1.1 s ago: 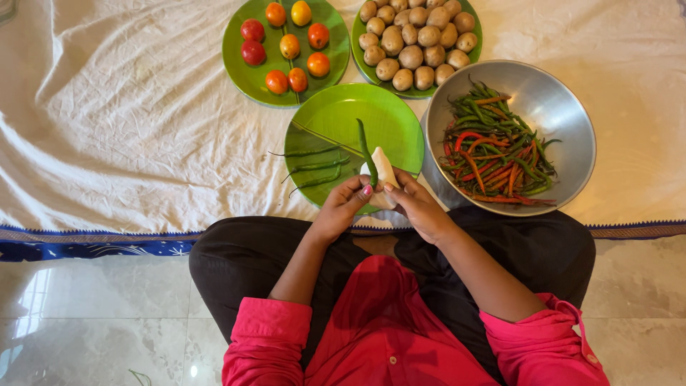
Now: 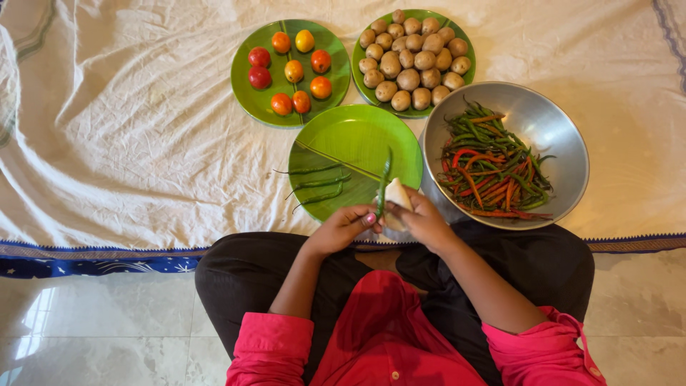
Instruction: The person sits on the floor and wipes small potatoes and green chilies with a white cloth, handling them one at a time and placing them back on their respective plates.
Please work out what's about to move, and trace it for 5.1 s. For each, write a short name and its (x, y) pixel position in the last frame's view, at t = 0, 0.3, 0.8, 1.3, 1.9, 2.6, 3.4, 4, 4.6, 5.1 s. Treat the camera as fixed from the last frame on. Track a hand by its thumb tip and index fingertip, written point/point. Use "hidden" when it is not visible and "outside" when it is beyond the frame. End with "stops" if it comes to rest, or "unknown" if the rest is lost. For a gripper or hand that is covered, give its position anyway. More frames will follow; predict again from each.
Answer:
long green chili: (383, 187) (389, 205) (387, 228) (398, 238) hidden hidden (362, 209) (329, 165) (380, 186) (388, 182)
small white wiping cloth: (398, 197) (384, 215) (378, 214) (378, 208) (378, 217) (376, 217) (381, 219) (405, 200) (384, 211) (392, 207)
left hand: (373, 216)/(381, 223) (374, 221)/(371, 220) (370, 213)/(364, 207) (371, 215)/(367, 208) (362, 217)/(366, 208) (357, 214)/(363, 206) (333, 198)/(332, 195) (340, 191)/(341, 189) (370, 223)/(371, 217) (372, 228)/(372, 226)
right hand: (389, 207)/(381, 200) (383, 225)/(374, 208) (393, 242)/(367, 198) (382, 206)/(366, 202) (371, 221)/(376, 221) (370, 217)/(374, 225) (375, 224)/(383, 224) (410, 186)/(393, 187) (372, 215)/(363, 204) (380, 205)/(373, 211)

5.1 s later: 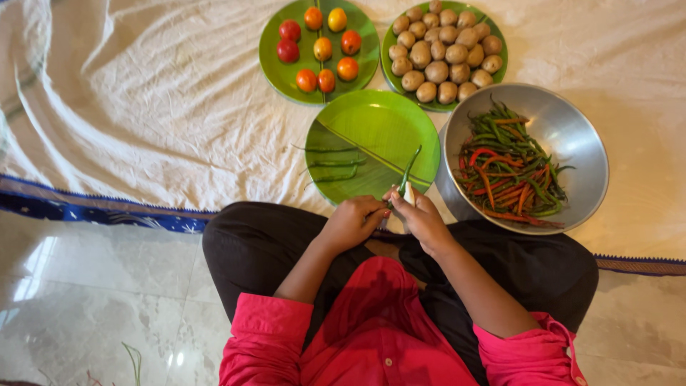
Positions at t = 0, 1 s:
long green chili: (407, 172) (355, 179)
small white wiping cloth: (407, 197) (496, 178)
left hand: (385, 214)/(385, 213) (348, 210)/(340, 213)
right hand: (395, 193)/(387, 199) (509, 155)/(496, 157)

